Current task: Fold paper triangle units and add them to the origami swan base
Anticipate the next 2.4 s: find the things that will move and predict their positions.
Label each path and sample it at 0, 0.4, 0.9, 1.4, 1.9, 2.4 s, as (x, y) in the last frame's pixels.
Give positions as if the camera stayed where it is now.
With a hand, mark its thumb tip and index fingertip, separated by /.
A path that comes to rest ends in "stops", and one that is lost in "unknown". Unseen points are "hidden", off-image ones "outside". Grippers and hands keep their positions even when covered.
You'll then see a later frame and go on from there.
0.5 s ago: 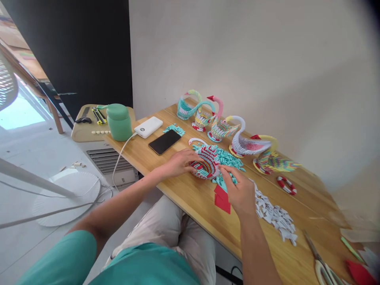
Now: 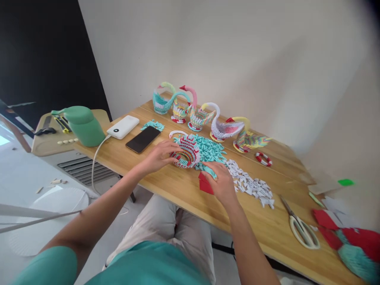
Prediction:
left hand: (180, 161)/(185, 152) (182, 163)/(185, 155) (169, 154)/(169, 146) (173, 164)/(173, 152) (175, 170)/(174, 160) (174, 166)/(174, 157)
right hand: (203, 171)/(201, 163) (190, 165)/(188, 161) (191, 165)/(189, 158) (179, 161)/(183, 157) (184, 163)/(186, 163) (210, 167)/(209, 160)

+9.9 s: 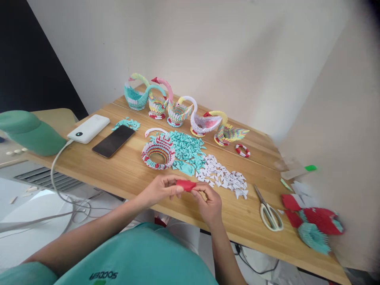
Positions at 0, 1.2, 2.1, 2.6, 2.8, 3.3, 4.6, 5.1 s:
left hand: (185, 189)/(188, 185) (183, 184)/(180, 186) (183, 180)/(179, 186) (180, 179)/(176, 188) (179, 176)/(177, 187) (181, 179)/(177, 193) (183, 190)/(180, 195) (184, 190)/(182, 196)
right hand: (193, 189)/(191, 190) (189, 185)/(186, 185) (187, 183)/(185, 178) (183, 184)/(181, 188) (183, 186)/(180, 190) (190, 191)/(182, 193) (186, 187)/(185, 187) (189, 186)/(186, 191)

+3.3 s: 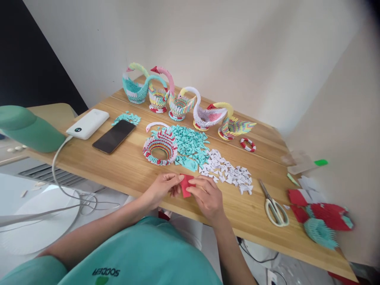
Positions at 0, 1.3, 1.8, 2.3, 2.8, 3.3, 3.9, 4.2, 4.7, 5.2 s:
small red paper piece: (186, 188) (186, 182) (188, 184) (189, 184) (191, 183) (189, 186) (190, 184) (190, 184) (192, 181) (190, 186)
left hand: (184, 176)/(180, 190) (186, 187)/(183, 192) (187, 187)/(185, 192) (188, 184)/(189, 190) (188, 184)/(187, 181) (187, 184)/(185, 191) (188, 186)/(185, 194) (189, 187)/(187, 195) (191, 182)/(185, 186) (193, 183)/(190, 187)
right hand: (193, 188)/(185, 190) (190, 184)/(188, 184) (192, 183)/(189, 188) (193, 181)/(190, 187) (196, 186)/(192, 187) (197, 190)/(189, 190) (195, 186)/(194, 188) (195, 185)/(194, 185) (195, 188)/(193, 179) (194, 183)/(193, 185)

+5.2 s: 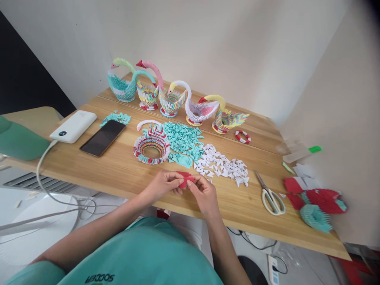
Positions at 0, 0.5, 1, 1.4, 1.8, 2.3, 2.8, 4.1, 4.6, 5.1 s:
right hand: (188, 180)/(187, 182) (193, 184)/(185, 182) (192, 187)/(182, 183) (192, 179)/(188, 184) (188, 180)/(188, 186) (189, 180)/(188, 180) (190, 178)/(189, 182) (187, 175)/(189, 181) (184, 176)/(184, 175) (192, 177)/(189, 176)

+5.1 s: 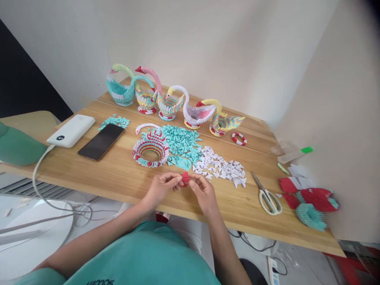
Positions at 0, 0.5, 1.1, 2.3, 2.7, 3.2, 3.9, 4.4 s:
small red paper piece: (185, 179) (187, 184) (188, 185) (185, 189) (187, 188) (186, 185) (185, 188) (186, 189)
left hand: (182, 177)/(183, 182) (189, 181)/(186, 185) (192, 179)/(188, 186) (190, 182)/(186, 189) (190, 184)/(185, 190) (189, 188)/(186, 190) (184, 189)/(180, 195) (186, 192)/(185, 195)
right hand: (191, 179)/(188, 178) (194, 184)/(190, 179) (193, 183)/(189, 185) (195, 188)/(187, 189) (192, 189)/(185, 190) (191, 186)/(189, 185) (188, 188)/(185, 186) (190, 185)/(189, 192)

